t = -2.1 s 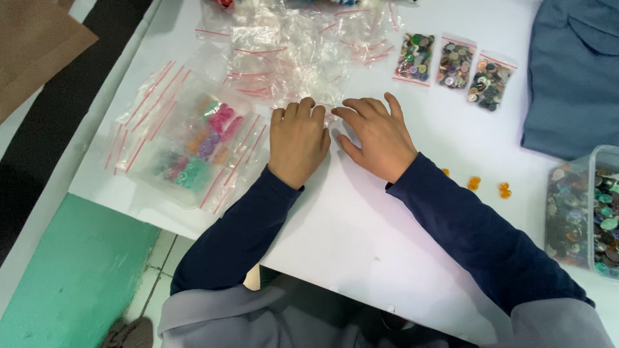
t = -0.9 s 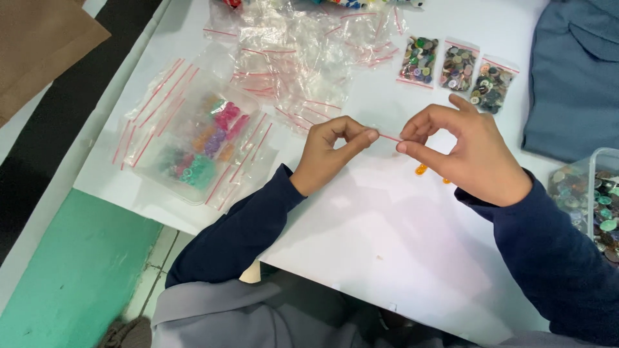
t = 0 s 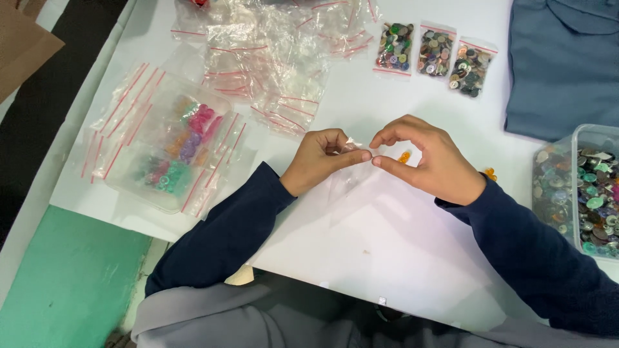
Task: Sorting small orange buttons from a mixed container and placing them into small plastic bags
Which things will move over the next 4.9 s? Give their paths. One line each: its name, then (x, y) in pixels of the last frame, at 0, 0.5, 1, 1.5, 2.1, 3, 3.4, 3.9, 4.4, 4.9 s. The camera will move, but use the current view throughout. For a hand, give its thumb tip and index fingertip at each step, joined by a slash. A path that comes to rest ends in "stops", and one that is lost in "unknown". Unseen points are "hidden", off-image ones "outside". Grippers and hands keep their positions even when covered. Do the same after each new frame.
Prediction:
small clear zip bag: (352, 172) (360, 163) (334, 136) (337, 142) (347, 155) (411, 184) (397, 136) (390, 139) (398, 163) (392, 142)
small bunch of orange buttons: (404, 157) (404, 157) (404, 157) (383, 132) (334, 177) (396, 202) hidden hidden hidden hidden
small bunch of orange buttons: (407, 172) (407, 172) (407, 172) (407, 172) (407, 172) (460, 175) hidden hidden hidden hidden
small bunch of orange buttons: (452, 175) (452, 175) (452, 175) (452, 175) (452, 175) (452, 175) (452, 175) (462, 144) hidden hidden
small bunch of orange buttons: (489, 174) (489, 174) (489, 174) (489, 174) (489, 174) (489, 174) (489, 174) (470, 172) (456, 171) (446, 170)
left hand: (365, 156)/(352, 157) (362, 140)/(372, 136) (334, 108)/(347, 108) (330, 116)/(350, 118) (343, 127)/(357, 137) (409, 163)/(431, 175) (392, 100)/(418, 111) (388, 101)/(416, 117) (402, 131)/(425, 150) (389, 101)/(417, 117)
right hand: (378, 162)/(373, 144) (380, 158)/(380, 154) (371, 156)/(368, 127) (381, 137)/(373, 126) (401, 124)/(390, 118) (434, 175)/(418, 160) (445, 162)/(440, 144) (454, 145)/(448, 137) (452, 149)/(442, 137) (451, 175)/(445, 170)

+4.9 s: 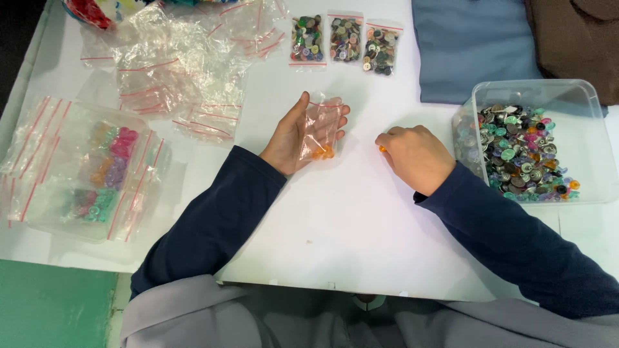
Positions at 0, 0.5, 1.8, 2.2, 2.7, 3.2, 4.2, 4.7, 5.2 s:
small clear zip bag: (321, 130) (338, 148) (339, 148) (339, 138) (365, 124) (367, 126) (351, 124) (362, 122) (369, 123)
small bunch of orange buttons: (382, 148) (364, 131) hidden hidden hidden hidden hidden hidden hidden
left hand: (306, 91)/(341, 102) (340, 144)/(357, 129) (338, 134)/(356, 129) (316, 107)/(353, 115) (363, 158)/(360, 134) (358, 158)/(357, 143) (361, 151)/(356, 142) (359, 146)/(358, 130) (358, 143)/(357, 140)
right hand: (387, 153)/(381, 148) (363, 138)/(359, 125) (363, 135)/(352, 130) (349, 163)/(350, 138) (361, 140)/(363, 138) (362, 150)/(359, 142) (364, 140)/(365, 139) (373, 137)/(371, 135) (377, 140)/(373, 134)

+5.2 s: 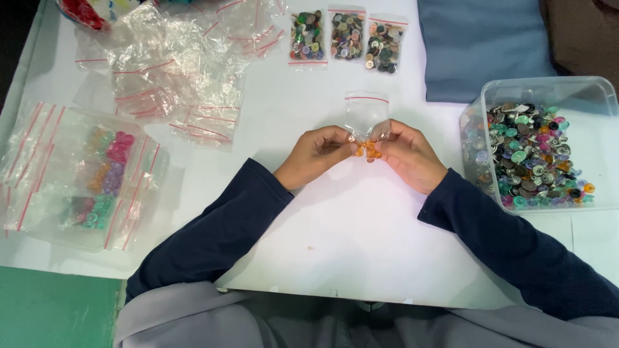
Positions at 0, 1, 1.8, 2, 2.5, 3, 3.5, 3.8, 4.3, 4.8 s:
small clear zip bag: (367, 126) (371, 124) (364, 126) (363, 127) (363, 125) (357, 129) (357, 135) (360, 133) (355, 126) (357, 121)
left hand: (355, 147)/(355, 143) (357, 161)/(357, 147) (354, 149)/(351, 150) (355, 149)/(352, 150) (355, 150)/(353, 147) (354, 143)/(352, 141) (357, 148)/(352, 149) (360, 160)/(352, 152) (354, 149)/(352, 144) (354, 145)/(355, 137)
right hand: (375, 144)/(372, 137) (377, 147)/(375, 136) (378, 145)/(375, 137) (380, 144)/(376, 135) (373, 158)/(365, 144) (369, 158)/(362, 145) (365, 153)/(361, 149) (364, 152)/(362, 148) (364, 157)/(364, 142) (362, 159)/(362, 146)

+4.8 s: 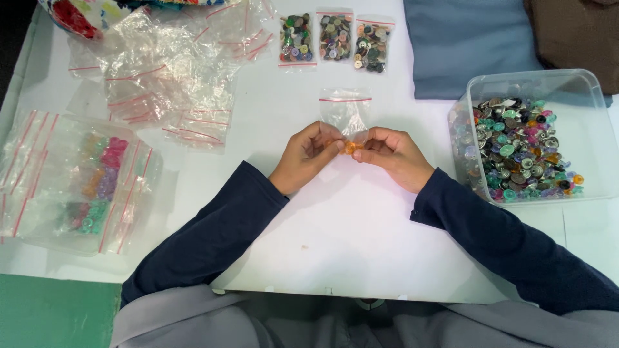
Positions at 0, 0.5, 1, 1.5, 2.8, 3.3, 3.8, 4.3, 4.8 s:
small clear zip bag: (346, 121) (344, 120) (339, 123) (335, 126) (351, 134) (353, 139) (343, 165) (347, 169) (344, 174)
left hand: (344, 144)/(345, 136) (341, 142)/(346, 133) (343, 146)/(345, 133) (347, 152)/(346, 140) (350, 151)/(345, 136) (349, 157)/(347, 142) (341, 145)/(347, 147) (341, 138)/(346, 159) (343, 146)/(349, 155)
right hand: (352, 158)/(352, 145) (354, 159)/(353, 143) (354, 158)/(352, 142) (356, 155)/(353, 144) (357, 148)/(354, 141) (354, 152)/(353, 144) (363, 140)/(353, 154) (366, 138)/(356, 159) (358, 145)/(355, 167)

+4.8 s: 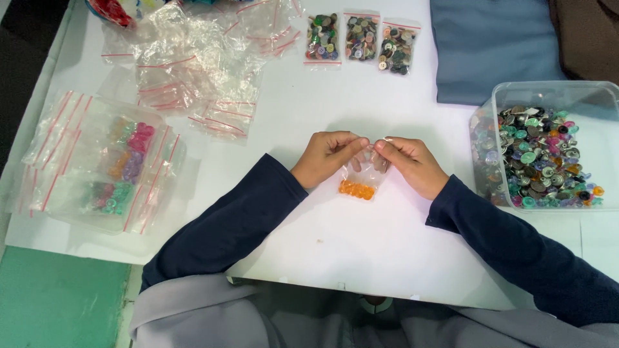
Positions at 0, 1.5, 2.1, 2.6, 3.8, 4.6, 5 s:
small clear zip bag: (363, 170) (249, 149) (63, 196) (80, 202) (99, 184) (103, 180) (77, 196)
left hand: (364, 143)/(369, 152) (248, 185)/(243, 177) (40, 218)/(43, 214) (69, 228)/outside (100, 210)/(113, 216) (106, 204)/(115, 206) (94, 220)/(101, 222)
right hand: (378, 143)/(374, 164) (257, 167)/(252, 162) (77, 193)/(46, 169) (109, 194)/(85, 180) (143, 188)/(145, 189) (148, 186)/(153, 189) (134, 169)/(128, 175)

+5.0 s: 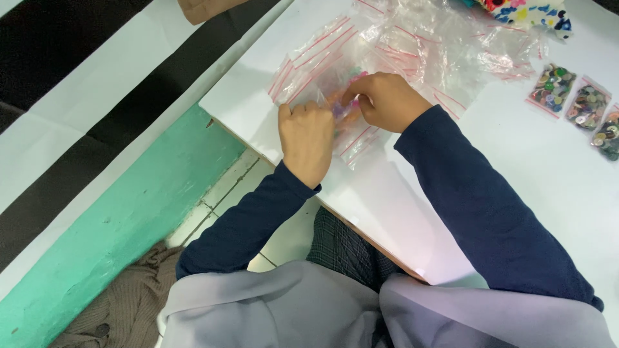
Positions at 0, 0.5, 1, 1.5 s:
small clear zip bag: (311, 94) (312, 109) stops
left hand: (314, 121)/(320, 126) (397, 186)/(391, 184) (455, 198)/(453, 185) (609, 237)/outside
right hand: (361, 99)/(348, 101) (406, 170)/(409, 164) (469, 211)/(469, 186) (614, 255)/outside

